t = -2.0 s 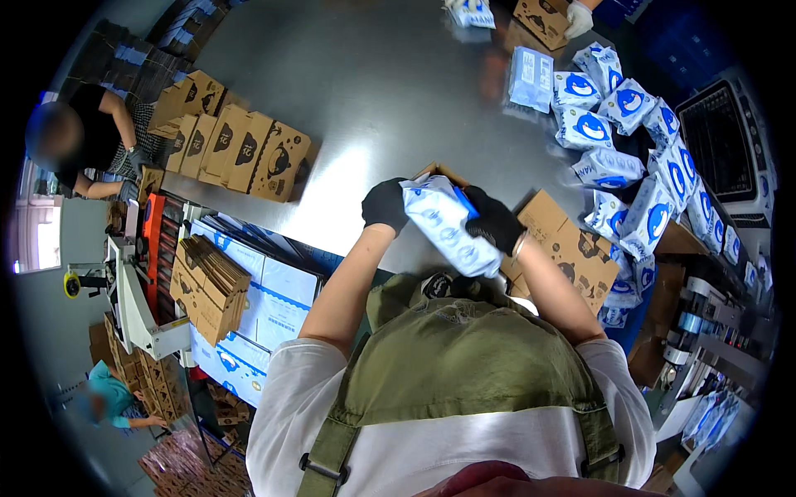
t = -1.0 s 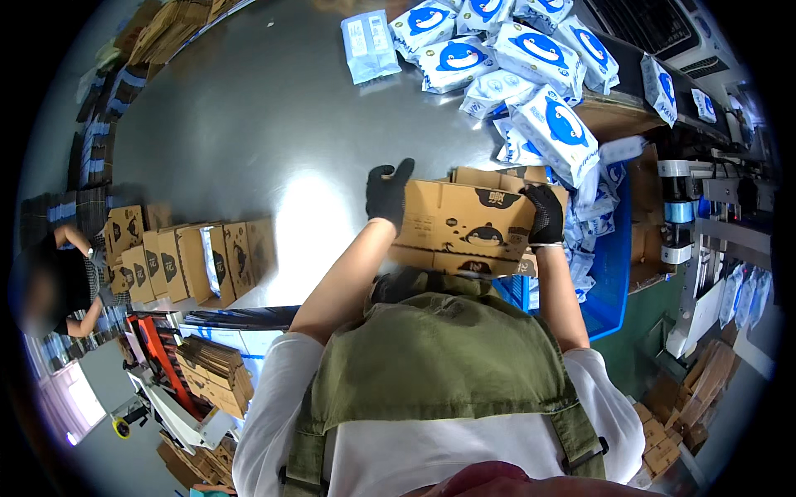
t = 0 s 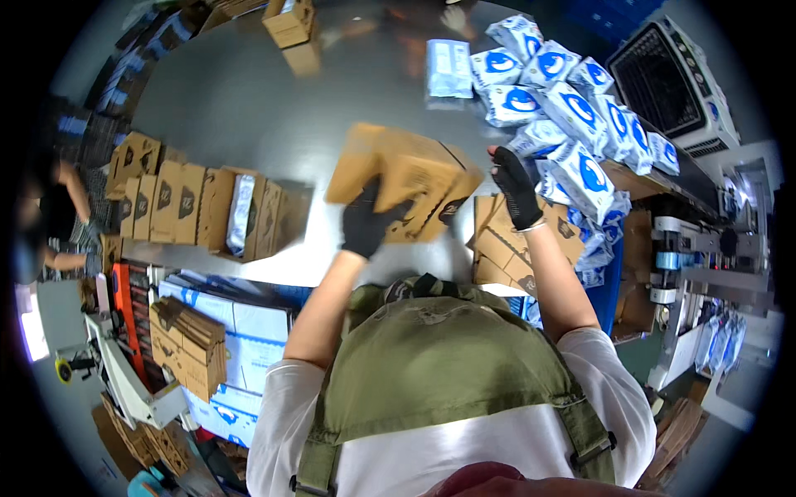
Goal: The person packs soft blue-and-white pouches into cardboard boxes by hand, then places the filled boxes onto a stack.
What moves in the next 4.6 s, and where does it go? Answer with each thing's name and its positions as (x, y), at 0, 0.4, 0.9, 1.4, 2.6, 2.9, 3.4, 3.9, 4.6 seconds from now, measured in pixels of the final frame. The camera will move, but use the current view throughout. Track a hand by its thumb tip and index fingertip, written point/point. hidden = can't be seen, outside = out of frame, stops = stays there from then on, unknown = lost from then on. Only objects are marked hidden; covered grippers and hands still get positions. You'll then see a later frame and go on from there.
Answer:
brown printed cardboard box: (400, 180) (416, 236) (411, 232) hidden (373, 223) (247, 234) (218, 217) stops
blue-and-white soft pouch: (580, 179) (580, 179) (537, 181) (422, 226) (387, 212) (229, 211) (204, 217) stops
brown printed cardboard box: (522, 245) (522, 245) (522, 245) (522, 245) (522, 245) (527, 245) (521, 227) (467, 193) (394, 206)
left hand: (405, 208)/(402, 191) (373, 205)/(369, 196) (371, 199)/(369, 195) (388, 205)/(381, 208) (390, 238)/(385, 237) (236, 228)/(227, 226) (491, 222)/(476, 208) (448, 171)/(435, 172) (386, 233)/(368, 201)
right hand: (482, 176)/(485, 156) (431, 227)/(423, 196) (543, 183)/(535, 140) (464, 208)/(444, 175) (505, 210)/(497, 197) (561, 251)/(569, 252) (564, 214)/(564, 214) (448, 199)/(440, 188) (438, 155)/(434, 150)

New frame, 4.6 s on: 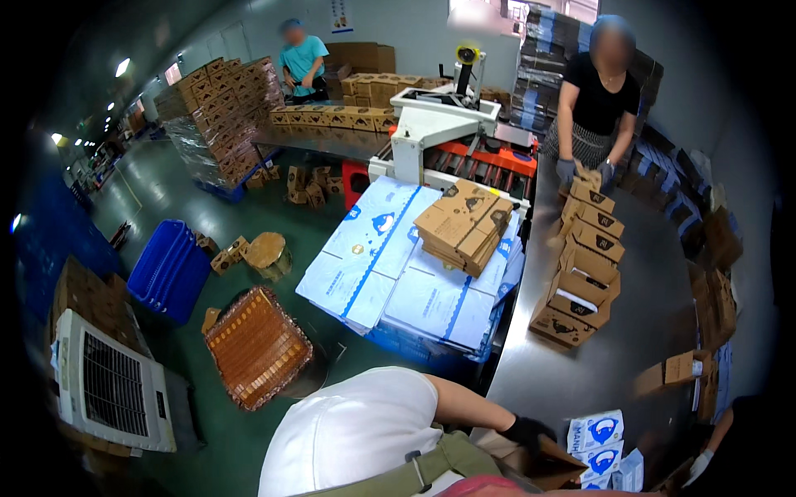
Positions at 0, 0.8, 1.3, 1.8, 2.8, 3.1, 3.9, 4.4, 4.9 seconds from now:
brown printed cardboard box: (541, 457) (545, 466) (509, 460) (511, 471) (566, 342) (573, 337) stops
blue-and-white soft pouch: hidden (596, 491) (590, 484) outside hidden hidden (576, 331) stops
brown printed cardboard box: hidden outside outside outside outside outside (541, 470) (555, 463) (514, 440)
left hand: (534, 454)/(556, 442) (535, 449)/(534, 453) (545, 438)/(550, 433) (546, 441)/(548, 437) (568, 337)/(580, 319) outside (531, 461)/(556, 424) (542, 448)/(547, 448) (531, 405)/(539, 405)
right hand: (564, 489)/(567, 486) outside/(557, 496) (575, 471)/(592, 487) outside outside outside (551, 474)/(551, 473) (545, 482)/(546, 475) (587, 417)/(592, 425)

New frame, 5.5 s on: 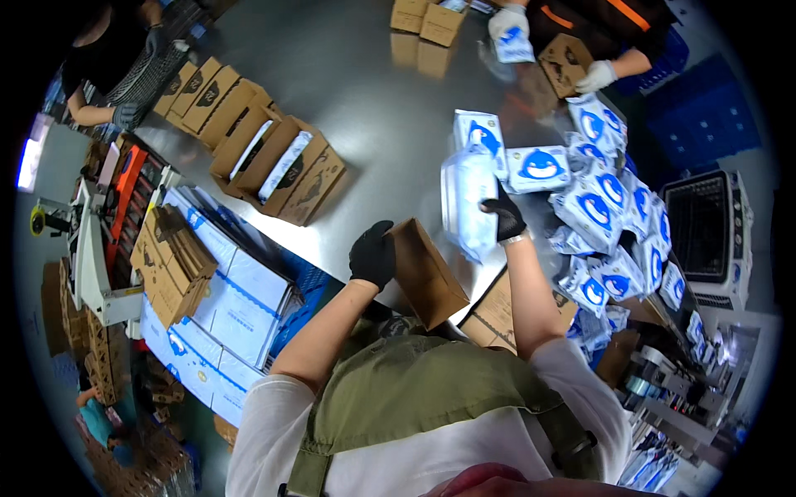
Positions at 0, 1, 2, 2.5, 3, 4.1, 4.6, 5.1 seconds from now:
brown printed cardboard box: (296, 171) (296, 171) (296, 171) (296, 171) (296, 171) (240, 121) (248, 141) (248, 141)
brown printed cardboard box: (425, 273) (437, 281) (353, 212) (323, 192) (272, 165) stops
blue-and-white soft pouch: (469, 203) (437, 278) (353, 207) (306, 179) (268, 156) (268, 156) hidden hidden
brown printed cardboard box: (510, 313) (510, 313) (510, 313) (515, 335) (518, 323) (521, 322) (496, 258) (475, 259)
left hand: (389, 236)/(390, 224) (430, 302)/(431, 297) (355, 241)/(346, 238) (306, 186)/(294, 174) (401, 194)/(391, 167) (244, 130)/(234, 116) (437, 202)/(436, 200) (406, 209)/(410, 198)
right hand: (480, 210)/(477, 174) (443, 317)/(448, 303) (536, 276)/(534, 262) (556, 347)/(573, 361) (555, 330)/(561, 333) (555, 341)/(563, 335) (534, 280)/(537, 275) (509, 274)/(512, 264)

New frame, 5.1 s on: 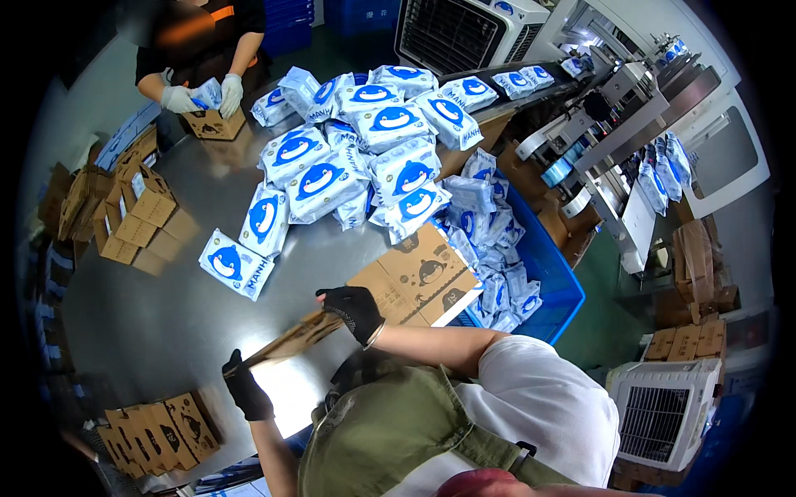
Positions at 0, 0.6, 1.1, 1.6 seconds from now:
brown printed cardboard box: (292, 338) (303, 342) (310, 363) (322, 356)
blue-and-white soft pouch: (325, 184) (325, 184) (325, 184) (301, 177)
left hand: (242, 365)/(238, 353) (307, 366)/(280, 346) (273, 360)/(270, 352) (273, 355)/(267, 348)
right hand: (325, 308)/(319, 298) (317, 314)/(320, 312) (301, 345)/(298, 328) (312, 183)/(293, 161)

